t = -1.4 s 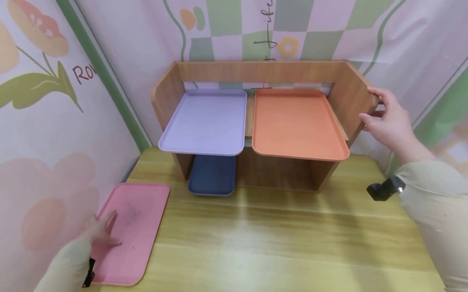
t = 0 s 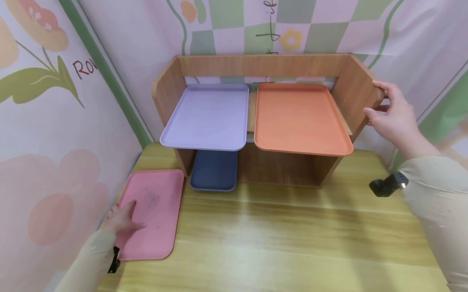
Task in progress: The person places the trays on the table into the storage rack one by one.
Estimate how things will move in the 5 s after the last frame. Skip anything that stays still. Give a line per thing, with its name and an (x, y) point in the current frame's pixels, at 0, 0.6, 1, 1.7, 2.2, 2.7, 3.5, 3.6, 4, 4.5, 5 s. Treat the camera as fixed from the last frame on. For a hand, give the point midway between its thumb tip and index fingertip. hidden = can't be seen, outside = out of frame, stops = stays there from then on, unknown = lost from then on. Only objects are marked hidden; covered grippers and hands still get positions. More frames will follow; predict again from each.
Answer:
pink tray: (148, 213) (147, 215) (149, 212) (150, 206) (144, 204) (138, 200) (157, 206) (162, 205) (208, 204) (266, 204) (282, 200)
left hand: (148, 214) (138, 214) (132, 207) (134, 192) (126, 189) (116, 188) (133, 194) (138, 193) (185, 189) (241, 186) (260, 185)

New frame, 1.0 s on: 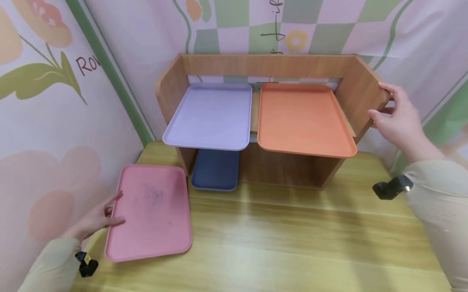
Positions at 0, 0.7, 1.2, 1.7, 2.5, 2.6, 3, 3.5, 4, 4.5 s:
pink tray: (151, 211) (153, 205) (146, 203) (141, 199) (161, 205) (166, 205) (211, 204) (269, 205) (285, 201) (288, 191)
left hand: (133, 206) (136, 190) (127, 188) (117, 186) (135, 193) (140, 192) (187, 188) (244, 186) (262, 186) (265, 184)

